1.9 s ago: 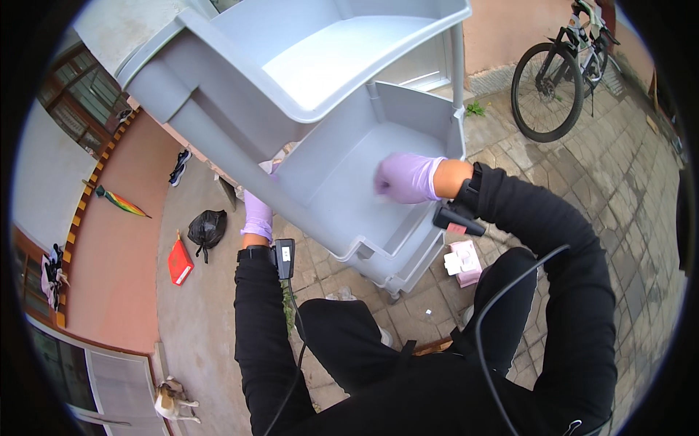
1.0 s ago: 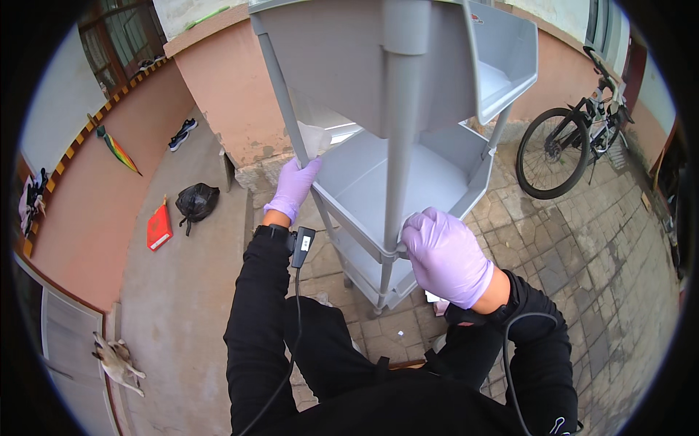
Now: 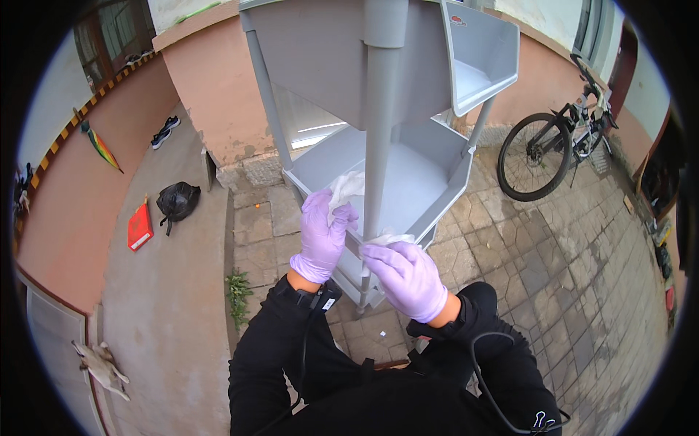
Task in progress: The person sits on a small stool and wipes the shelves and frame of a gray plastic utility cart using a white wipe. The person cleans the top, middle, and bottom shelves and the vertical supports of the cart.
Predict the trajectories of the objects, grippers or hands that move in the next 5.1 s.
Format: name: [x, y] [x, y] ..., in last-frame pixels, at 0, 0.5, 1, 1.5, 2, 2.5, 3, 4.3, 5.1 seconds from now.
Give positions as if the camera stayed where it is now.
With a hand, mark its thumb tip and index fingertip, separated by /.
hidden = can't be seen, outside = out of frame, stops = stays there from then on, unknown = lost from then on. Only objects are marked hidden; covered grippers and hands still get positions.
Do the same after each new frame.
gray plastic utility cart: [377, 147] [376, 143] [386, 145] [380, 148] [378, 143] [383, 142] [380, 130] [397, 139] [407, 142]
white wipe: [345, 189] [344, 183] [336, 194] [343, 192] [347, 196] [347, 200] [348, 197] [355, 198] [366, 190]
soiled white wipe: [388, 241] [383, 227] [396, 231] [392, 241] [421, 204] [442, 176] hidden hidden hidden
left hand: [347, 205]/[346, 208] [350, 202]/[346, 196] [344, 205]/[340, 197] [340, 210]/[343, 196] [354, 210]/[345, 198] [362, 210]/[354, 201] [360, 212]/[352, 196] [366, 215]/[353, 195] [360, 212]/[351, 192]
right hand: [389, 269]/[374, 255] [377, 231]/[362, 209] [382, 270]/[371, 260] [413, 262]/[403, 258] [366, 223]/[355, 227] [436, 205]/[435, 202] [397, 179]/[395, 173] [434, 191]/[435, 188] [505, 182]/[498, 177]

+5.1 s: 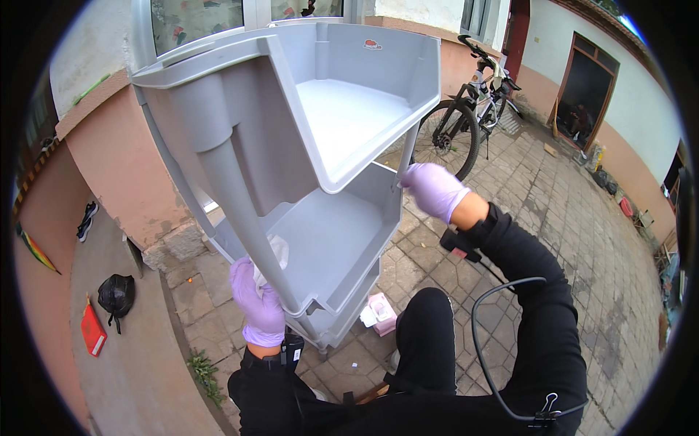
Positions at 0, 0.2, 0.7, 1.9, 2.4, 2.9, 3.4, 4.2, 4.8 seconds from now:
gray plastic utility cart: [300, 191] [304, 190] [303, 191] [307, 189] [306, 190] [312, 192] [309, 191] [324, 195] [307, 196]
white wipe: [274, 254] [276, 255] [278, 257] [262, 263] [275, 261] [286, 259] [280, 263] [297, 263] [280, 253]
soiled white wipe: hidden [381, 203] [386, 206] hidden hidden [379, 194] [391, 190] [409, 183] [417, 165]
left hand: [275, 279]/[262, 259] [273, 281]/[261, 260] [279, 280]/[266, 262] [279, 273]/[267, 261] [290, 276]/[274, 262] [298, 281]/[279, 264] [290, 278]/[274, 264] [297, 290]/[288, 276] [279, 274]/[272, 261]
right hand: [415, 193]/[406, 190] [385, 230]/[382, 229] [401, 224]/[385, 225] [443, 152]/[444, 150] [334, 197]/[334, 194] [372, 234]/[374, 230] [395, 215]/[395, 214] [383, 189]/[385, 186] [383, 201]/[383, 200]

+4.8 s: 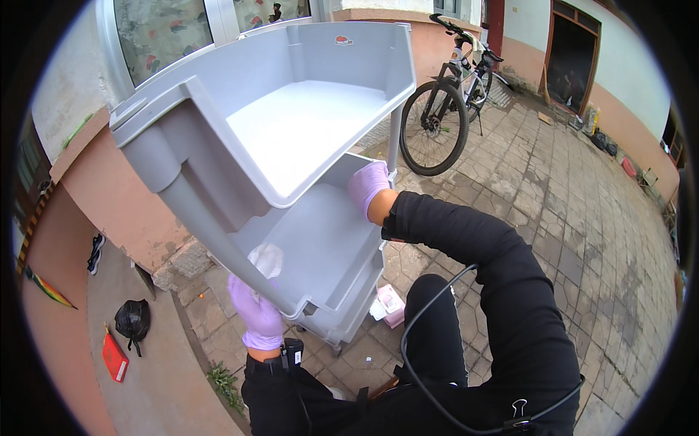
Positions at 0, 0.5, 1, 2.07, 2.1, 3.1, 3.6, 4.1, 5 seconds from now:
white wipe: [265, 261] [261, 263] [255, 268] [262, 269] [263, 272] [280, 264] [278, 265] [274, 265] [291, 262]
soiled white wipe: [396, 153] [398, 127] [408, 147] hidden hidden hidden hidden [365, 185] [380, 203]
left hand: [266, 281]/[259, 269] [262, 282]/[247, 266] [258, 281]/[248, 267] [278, 286]/[260, 270] [278, 285]/[261, 270] [280, 287]/[267, 270] [275, 285]/[269, 276] [286, 282]/[267, 267] [295, 282]/[279, 269]
right hand: [367, 194]/[367, 194] [404, 138]/[400, 129] [418, 171]/[408, 161] [329, 187]/[329, 184] [319, 182]/[319, 178] [331, 213]/[329, 209] [371, 241]/[376, 235] [364, 217]/[367, 215] [395, 228]/[396, 226]

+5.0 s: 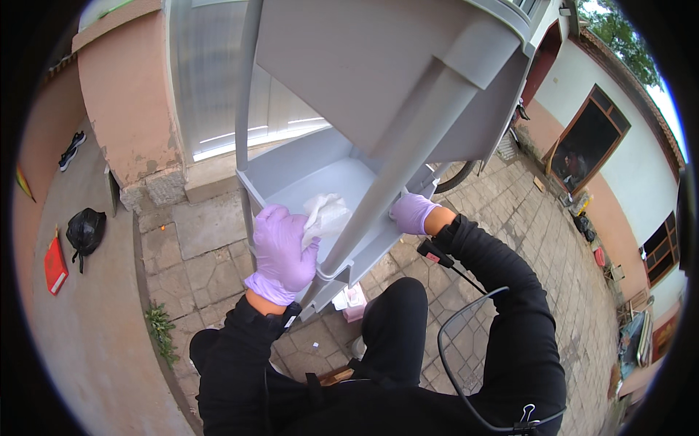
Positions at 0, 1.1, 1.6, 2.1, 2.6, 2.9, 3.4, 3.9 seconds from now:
gray plastic utility cart: [355, 147] [333, 149] [330, 152] [321, 158] [310, 150] [315, 155] [319, 151] [324, 148]
white wipe: [324, 216] [289, 209] [290, 208] [298, 212] [287, 211] [298, 212] [290, 210] [288, 209]
soiled white wipe: [398, 196] [350, 247] [334, 249] [352, 187] [344, 225] [339, 245] [335, 254] [341, 248]
left hand: [319, 239]/[309, 219] [287, 225]/[280, 212] [281, 217]/[281, 207] [297, 231]/[288, 215] [286, 229]/[274, 205] [294, 238]/[280, 204] [294, 232]/[280, 229] [290, 225]/[280, 215]
right hand: [404, 224]/[404, 222] [366, 276]/[350, 254] [351, 283]/[334, 269] [360, 184]/[352, 180] [305, 251]/[272, 244] [348, 254]/[341, 256] [353, 272]/[337, 266] [356, 270]/[347, 254]

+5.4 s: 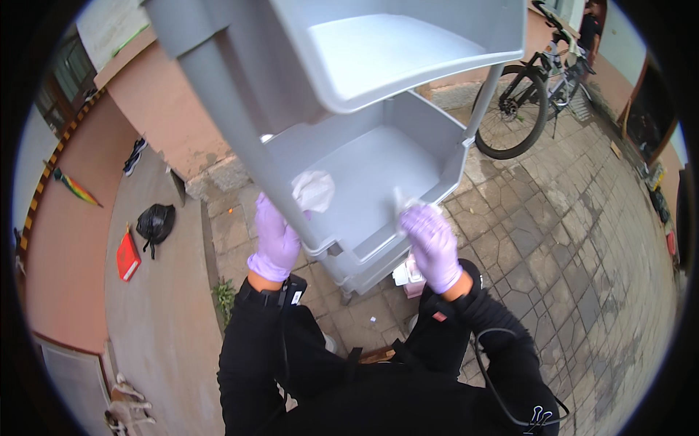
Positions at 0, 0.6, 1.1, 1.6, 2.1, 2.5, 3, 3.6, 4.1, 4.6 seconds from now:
gray plastic utility cart: [349, 131] [346, 131] [340, 128] [349, 128] [317, 131] [347, 125] [336, 125] [336, 116] stops
white wipe: [313, 191] [308, 187] [305, 186] [320, 178] [315, 175] [316, 177] [294, 190] stops
soiled white wipe: [404, 204] [333, 250] [371, 249] hidden hidden hidden [470, 131] [429, 207] [372, 232] [485, 161]
left hand: [305, 214]/[299, 193] [299, 210]/[288, 186] [294, 209]/[283, 186] [319, 203]/[314, 198] [318, 194]/[305, 190] [314, 202]/[308, 204] [288, 209]/[284, 193] [285, 208]/[280, 185] stops
right hand: [416, 236]/[404, 219] [340, 252]/[339, 240] [374, 261]/[371, 261] [394, 238]/[382, 227] [399, 233]/[379, 222] [434, 199]/[426, 185] [466, 152]/[466, 139] [439, 205]/[429, 194] [370, 261]/[362, 249] [484, 172]/[484, 170]

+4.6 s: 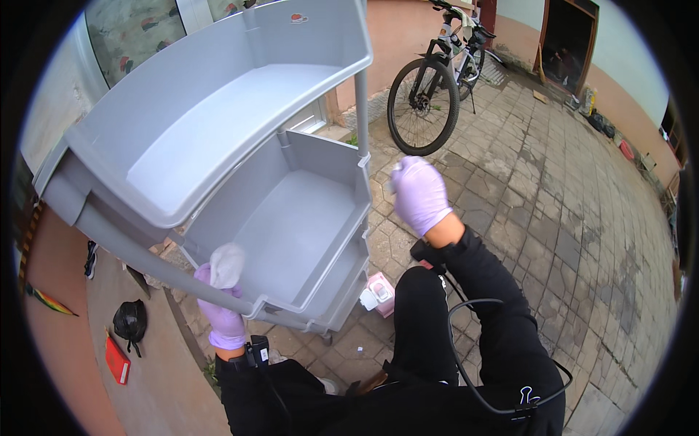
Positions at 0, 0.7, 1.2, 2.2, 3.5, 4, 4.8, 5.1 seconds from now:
gray plastic utility cart: [240, 180] [247, 182] [245, 189] [242, 187] [259, 183] stops
white wipe: [226, 265] [232, 266] [235, 261] [245, 251] [253, 251] stops
soiled white wipe: [396, 172] hidden hidden [341, 149] hidden [368, 145] [365, 146] [362, 142]
left hand: [222, 282]/[221, 265] [227, 284]/[229, 270] [234, 287]/[229, 273] [240, 274]/[226, 261] [246, 275]/[232, 259] stops
right hand: [399, 182]/[398, 180] [401, 213]/[400, 210] [312, 177]/[312, 176] [335, 156]/[338, 152] [348, 188]/[349, 187] [382, 170]/[365, 163] [367, 167]/[367, 160] [363, 163]/[361, 152]

